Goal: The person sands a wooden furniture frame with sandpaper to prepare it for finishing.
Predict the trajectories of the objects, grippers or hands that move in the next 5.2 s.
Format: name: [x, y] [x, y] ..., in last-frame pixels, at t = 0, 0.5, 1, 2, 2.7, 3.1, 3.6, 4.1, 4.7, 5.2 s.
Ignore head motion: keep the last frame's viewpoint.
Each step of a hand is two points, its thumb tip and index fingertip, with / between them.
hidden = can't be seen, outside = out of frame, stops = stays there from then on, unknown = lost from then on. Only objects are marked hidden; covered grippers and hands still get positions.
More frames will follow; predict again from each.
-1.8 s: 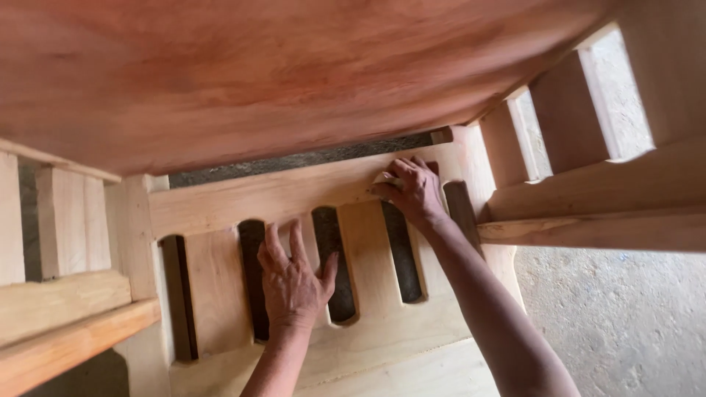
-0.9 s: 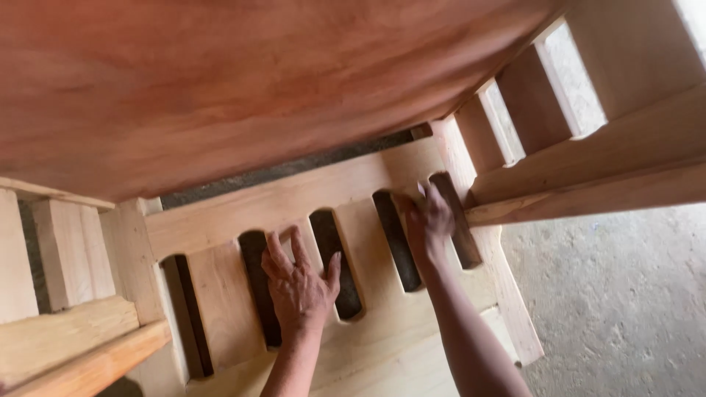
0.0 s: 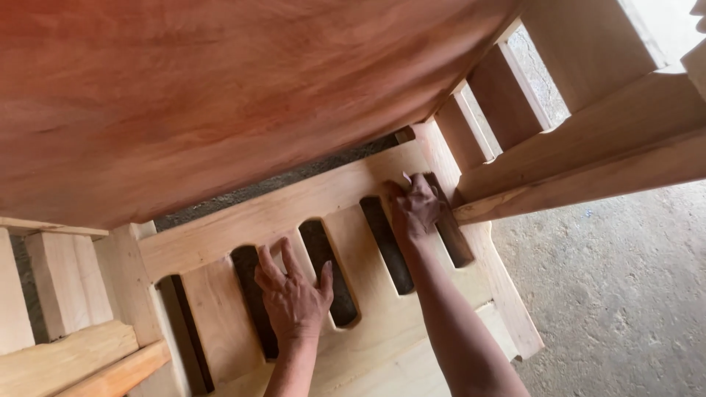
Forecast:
folded piece of sandpaper: [405, 184] [407, 200] [417, 182] [391, 174] [350, 196] [322, 231] [339, 263] [374, 196] [416, 176] [418, 163]
left hand: [328, 263]/[283, 241] [329, 263]/[283, 240] [327, 263]/[282, 242] [326, 260]/[284, 239] [325, 261]/[279, 241] [316, 258]/[278, 241] [351, 255]/[360, 255] [385, 198]/[368, 193] [426, 170]/[408, 168] [428, 175]/[416, 170]
right hand: [386, 190]/[405, 191] [398, 202]/[413, 202] [402, 185]/[417, 182] [390, 159]/[386, 167] [329, 210]/[336, 198] [322, 237]/[329, 228] [446, 254]/[459, 243] [486, 253]/[495, 251] [486, 251]/[491, 256] [486, 249]/[493, 257]

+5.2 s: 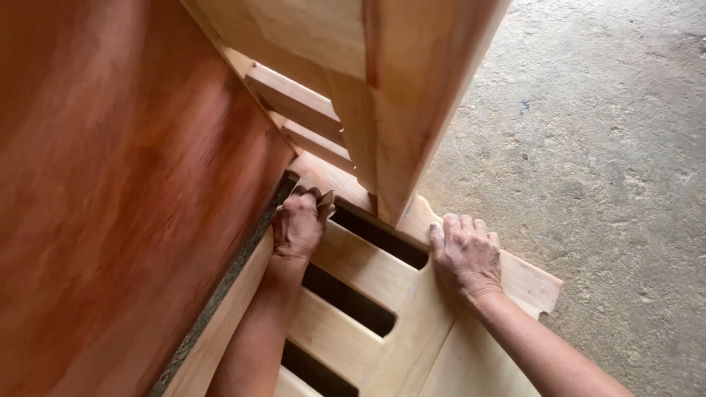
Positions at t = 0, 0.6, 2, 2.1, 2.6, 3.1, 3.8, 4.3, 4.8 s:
folded piece of sandpaper: [317, 196] [327, 188] [335, 202] [334, 199] [329, 183] [323, 200] [326, 201] [340, 196] [321, 209]
left hand: [333, 200]/[322, 202] [328, 182]/[323, 188] [334, 201]/[325, 203] [338, 196]/[330, 195] [328, 185]/[321, 197] [333, 194]/[321, 199] [330, 199]/[325, 199] [333, 194]/[330, 203] [326, 198]/[307, 197]

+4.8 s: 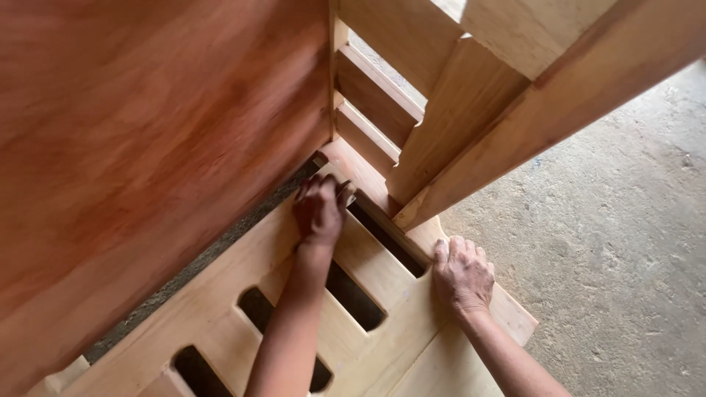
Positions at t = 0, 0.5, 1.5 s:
folded piece of sandpaper: [344, 193] [335, 200] [369, 292]
left hand: [353, 184]/[334, 177] [343, 194]/[328, 195] [370, 282]/[361, 290]

